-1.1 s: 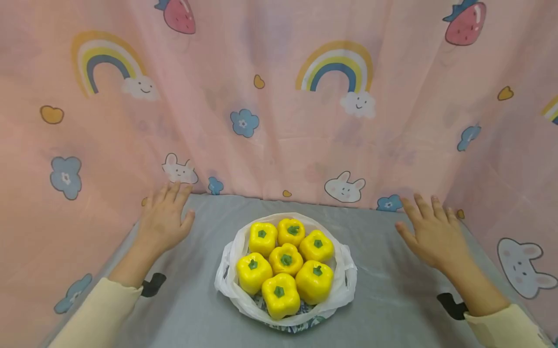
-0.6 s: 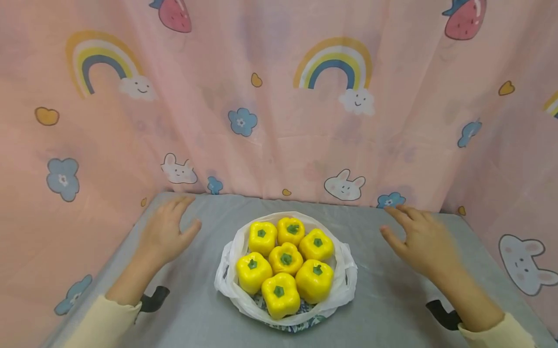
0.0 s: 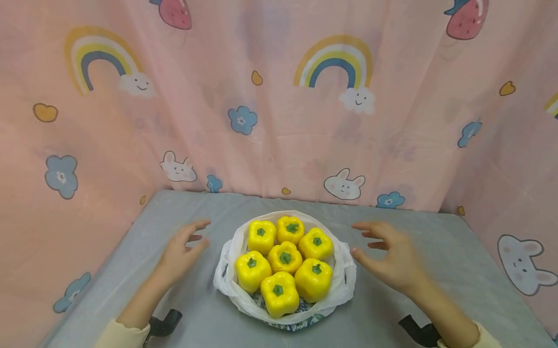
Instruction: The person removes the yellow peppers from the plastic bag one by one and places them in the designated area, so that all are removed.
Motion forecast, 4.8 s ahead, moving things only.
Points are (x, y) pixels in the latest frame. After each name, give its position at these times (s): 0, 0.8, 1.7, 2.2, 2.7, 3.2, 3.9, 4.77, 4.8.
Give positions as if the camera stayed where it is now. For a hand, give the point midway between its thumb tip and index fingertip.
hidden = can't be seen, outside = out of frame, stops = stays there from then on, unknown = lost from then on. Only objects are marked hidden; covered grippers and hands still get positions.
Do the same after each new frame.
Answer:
yellow bell pepper: (313, 279) (313, 279) (314, 278) (325, 260) (352, 229) (359, 224) (360, 229) stops
left hand: (219, 229) (236, 256) (245, 259) stops
right hand: (358, 237) (320, 271) (321, 273) (333, 257) (361, 226) (365, 218) stops

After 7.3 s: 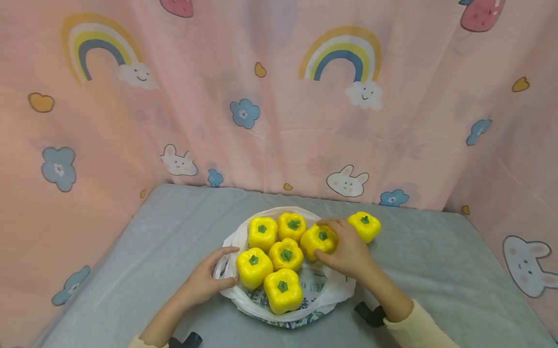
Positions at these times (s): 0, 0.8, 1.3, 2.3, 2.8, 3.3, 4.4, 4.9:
yellow bell pepper: (319, 242) (354, 223) (393, 215) (401, 227) (395, 232) stops
right hand: (324, 238) (360, 216) (397, 210) (406, 218) (400, 223) (399, 223) (390, 222) (372, 231)

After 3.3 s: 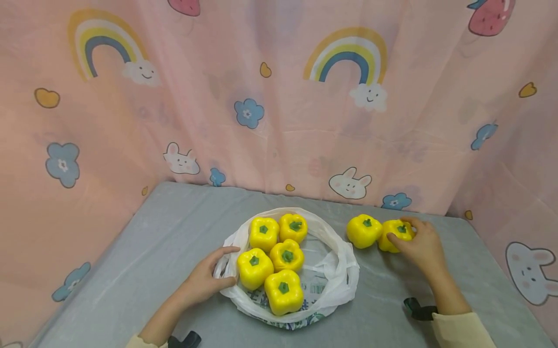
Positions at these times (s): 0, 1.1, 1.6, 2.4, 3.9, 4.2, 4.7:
yellow bell pepper: (284, 292) (284, 292) (284, 292) (284, 292) (286, 290) (292, 285) (312, 263)
right hand: (401, 227) (392, 225) (374, 234) (315, 273) (292, 285) (298, 280) (319, 259)

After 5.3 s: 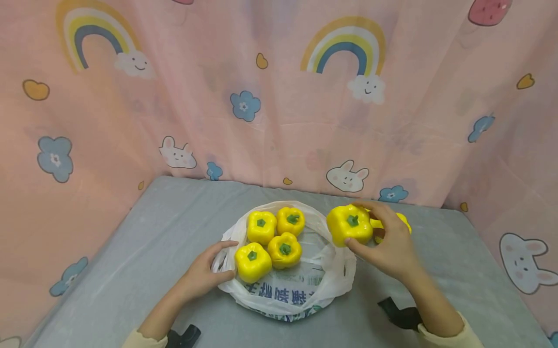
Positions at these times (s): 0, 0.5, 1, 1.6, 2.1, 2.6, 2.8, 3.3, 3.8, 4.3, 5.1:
yellow bell pepper: (350, 225) (393, 212) (418, 212) (437, 218) (430, 226) (425, 230) stops
right hand: (356, 221) (399, 206) (426, 205) (446, 210) (438, 217) (433, 221) (430, 222) (428, 223) (424, 216) (401, 216) (354, 223)

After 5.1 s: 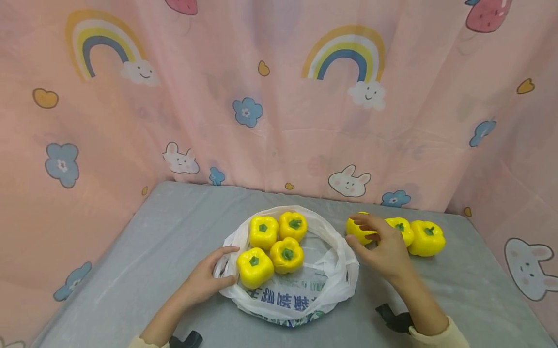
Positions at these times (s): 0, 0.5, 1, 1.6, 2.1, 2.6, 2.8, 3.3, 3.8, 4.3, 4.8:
yellow bell pepper: (286, 255) (286, 255) (286, 255) (286, 255) (287, 255) (290, 254) (294, 252) (309, 247) (340, 240) (368, 241) (373, 247)
right hand: (356, 227) (323, 238) (300, 247) (293, 251) (292, 251) (295, 250) (297, 248) (314, 241) (345, 235) (374, 235) (378, 241)

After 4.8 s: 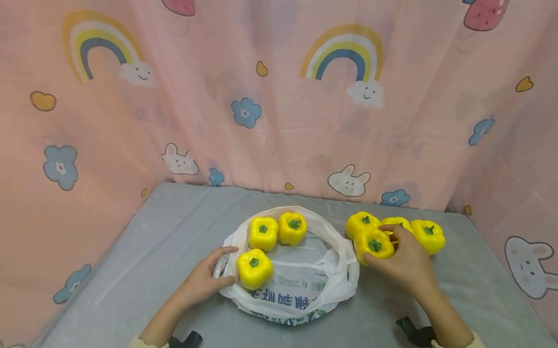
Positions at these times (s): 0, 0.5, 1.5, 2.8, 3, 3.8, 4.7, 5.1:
right hand: (378, 241) (376, 246) (373, 251) (335, 238) (320, 241) (275, 253) (260, 263) (260, 265)

